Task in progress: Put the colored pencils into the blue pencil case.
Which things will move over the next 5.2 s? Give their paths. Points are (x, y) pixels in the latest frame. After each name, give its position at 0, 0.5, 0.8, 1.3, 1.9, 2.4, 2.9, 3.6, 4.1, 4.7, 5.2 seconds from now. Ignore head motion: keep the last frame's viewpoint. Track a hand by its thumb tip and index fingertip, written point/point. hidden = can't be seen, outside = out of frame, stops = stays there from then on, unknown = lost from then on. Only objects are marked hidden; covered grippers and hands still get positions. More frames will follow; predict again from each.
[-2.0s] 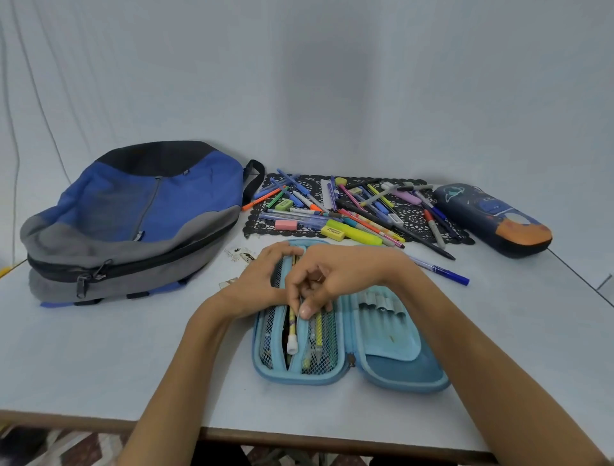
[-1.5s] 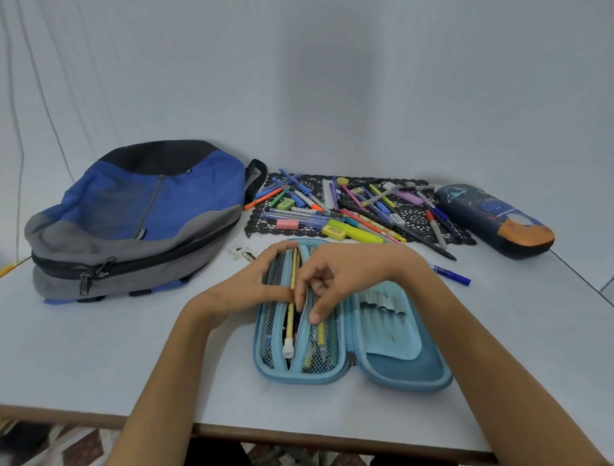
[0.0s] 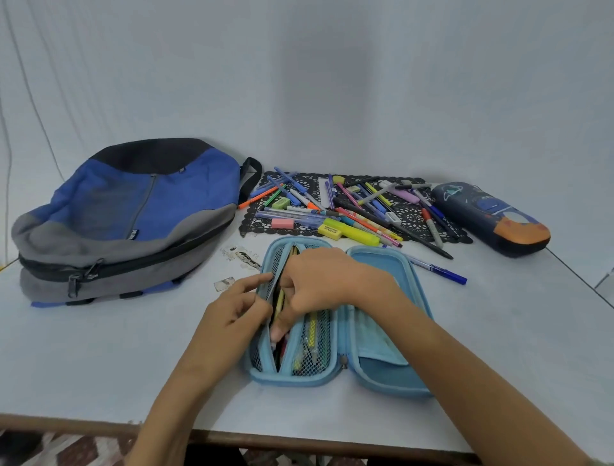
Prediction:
yellow pencil with white cap: (281, 301) (283, 298) (284, 286) (283, 291) (283, 291) (283, 291) (283, 291) hidden hidden hidden hidden
pink highlighter with white cap: (400, 193) (400, 193) (400, 193) (392, 192) (396, 192) (402, 199) (353, 207) (288, 296) (290, 294) (287, 296) (285, 299)
red-capped white pen: (432, 227) (432, 227) (432, 227) hidden hidden (467, 242) (459, 242) (444, 241) stops
left hand: (270, 307)/(269, 328) (276, 298)/(273, 310) (288, 289)/(277, 267) (293, 274)/(293, 246) (293, 275)/(293, 245) (293, 274)/(293, 245) (283, 271)/(285, 253) (275, 267)/(272, 277) (291, 272)/(281, 276) (295, 269)/(294, 256) (300, 270)/(293, 254)
right hand: (269, 334)/(302, 299) (275, 325)/(305, 301) (289, 301)/(300, 301) (396, 209)/(395, 195) (399, 195)/(403, 191) (401, 208)/(406, 199) (346, 205)/(335, 186) (279, 272)/(275, 248) (307, 258)/(289, 249) (297, 253)/(292, 243) (297, 239)/(292, 241)

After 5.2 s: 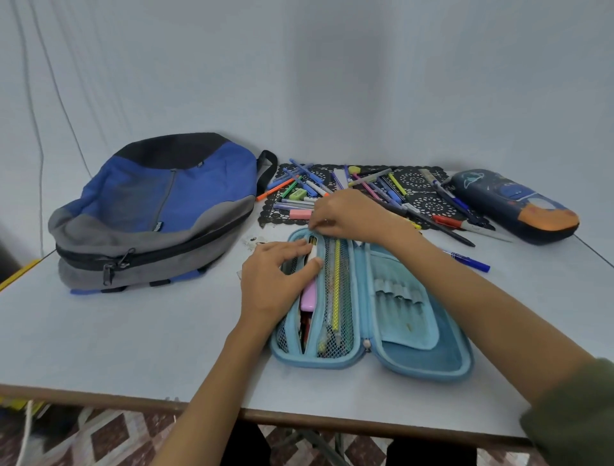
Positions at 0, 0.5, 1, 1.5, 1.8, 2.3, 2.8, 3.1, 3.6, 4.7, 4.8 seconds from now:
left hand: (322, 258)/(314, 242) (320, 256)/(316, 242) (321, 254)/(317, 247) (313, 256)/(311, 249) (316, 256)/(295, 248) (315, 256)/(297, 248) (316, 256)/(296, 250) (314, 257)/(294, 251) (316, 251)/(295, 251) (292, 252)/(308, 242) (293, 253)/(309, 242)
right hand: (316, 228)/(311, 231) (319, 224)/(319, 226) (318, 225)/(316, 229) (320, 229)/(318, 233) (322, 226)/(306, 236) (315, 222)/(318, 226) (308, 235)/(318, 238) (306, 236)/(307, 235) (298, 242)/(308, 242) (301, 246)/(319, 256) (320, 241)/(322, 250)

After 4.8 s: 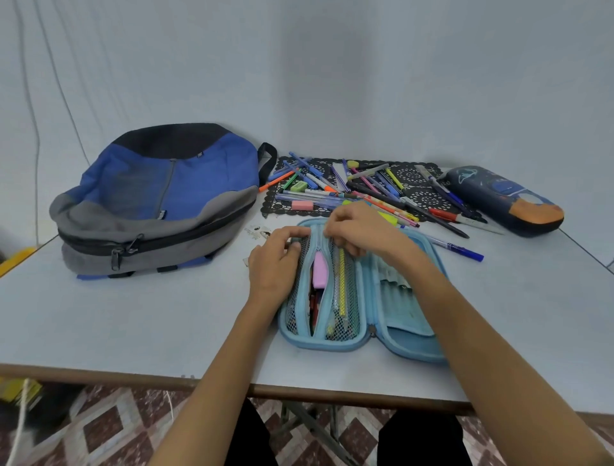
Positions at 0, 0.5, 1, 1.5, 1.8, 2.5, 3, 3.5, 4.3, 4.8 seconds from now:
left hand: (300, 241)/(316, 230) (295, 238)/(290, 231) (292, 236)/(293, 239) (293, 237)/(292, 236) (289, 240)/(291, 235) (292, 238)/(293, 236) (294, 237)/(294, 236) (306, 299)/(311, 248) (299, 258)/(287, 245) (290, 241)/(289, 253)
right hand: (326, 230)/(327, 238) (323, 237)/(319, 240) (312, 228)/(311, 233) (302, 233)/(314, 224) (296, 234)/(315, 233) (304, 279)/(321, 286) (321, 285)/(313, 282) (329, 318)/(320, 282) (327, 279)/(329, 283) (324, 265)/(320, 273)

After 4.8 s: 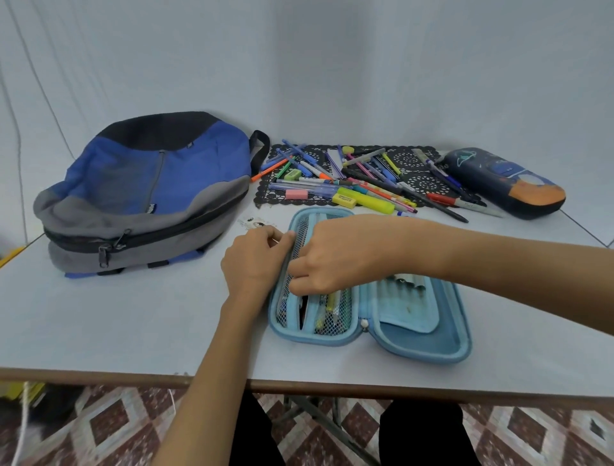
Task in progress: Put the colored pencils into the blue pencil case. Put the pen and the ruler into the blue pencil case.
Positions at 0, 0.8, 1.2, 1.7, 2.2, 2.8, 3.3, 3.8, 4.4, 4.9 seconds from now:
light blue pencil case: (366, 283) (366, 284) (366, 284) (348, 290) (338, 292) stops
left hand: (283, 232)/(283, 244) (285, 228)/(278, 246) (285, 232)/(281, 239) (304, 244)/(288, 215) (293, 251)/(279, 220) (289, 249)/(278, 219) (292, 251)/(281, 225) (292, 246)/(281, 225) (261, 249)/(263, 229) (257, 247)/(262, 232)
right hand: (319, 255)/(314, 264) (321, 332)/(313, 316) (344, 280)/(325, 231) (329, 292)/(313, 238) (318, 295)/(301, 240) (317, 295)/(301, 239) (318, 295)/(302, 240) (319, 294)/(301, 241) (401, 186)/(388, 183) (396, 169)/(392, 173)

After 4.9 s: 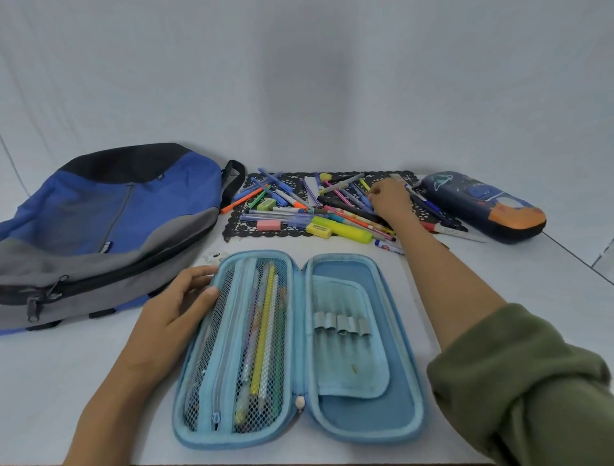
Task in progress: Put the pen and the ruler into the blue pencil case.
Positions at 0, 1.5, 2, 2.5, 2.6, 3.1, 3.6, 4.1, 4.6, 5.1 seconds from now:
bunch of translucent blue pens: (277, 217) (277, 217) (277, 217) (285, 189) (280, 205) (283, 203) (276, 211) (284, 184) (270, 234) (308, 251)
left hand: (216, 289)/(223, 271) (216, 290)/(222, 272) (215, 291)/(221, 273) (216, 288)/(221, 273) (217, 287)/(221, 273) (216, 287)/(221, 273) (216, 288)/(222, 271) (217, 287)/(222, 273) (242, 215)/(304, 234) (326, 252)/(341, 247)
right hand: (373, 195)/(370, 199) (364, 203)/(366, 205) (364, 195)/(370, 192) (287, 208)/(305, 207) (285, 224)/(299, 215) (288, 219)/(295, 209) (287, 215)/(294, 212) (292, 194)/(298, 188) (291, 208)/(285, 203) (315, 202)/(285, 177)

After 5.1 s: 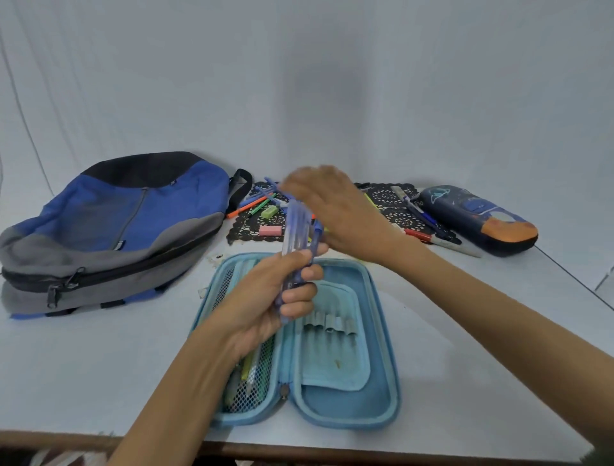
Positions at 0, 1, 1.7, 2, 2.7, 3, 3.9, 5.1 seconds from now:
bunch of translucent blue pens: (297, 252) (307, 232) (337, 238) (331, 252) (324, 270) (323, 275) (328, 285) (325, 284)
left hand: (315, 254)/(329, 250) (308, 259)/(332, 245) (288, 266)/(295, 241) (305, 314)/(311, 280) (303, 312)/(317, 271) (300, 312)/(320, 285) (301, 316)/(321, 285) (296, 321)/(316, 305)
right hand: (310, 209)/(283, 185) (275, 202)/(280, 212) (314, 218)/(320, 220) (304, 236)/(322, 235) (292, 257)/(318, 255) (298, 252)/(315, 248) (307, 252)/(319, 241) (329, 243)/(328, 229)

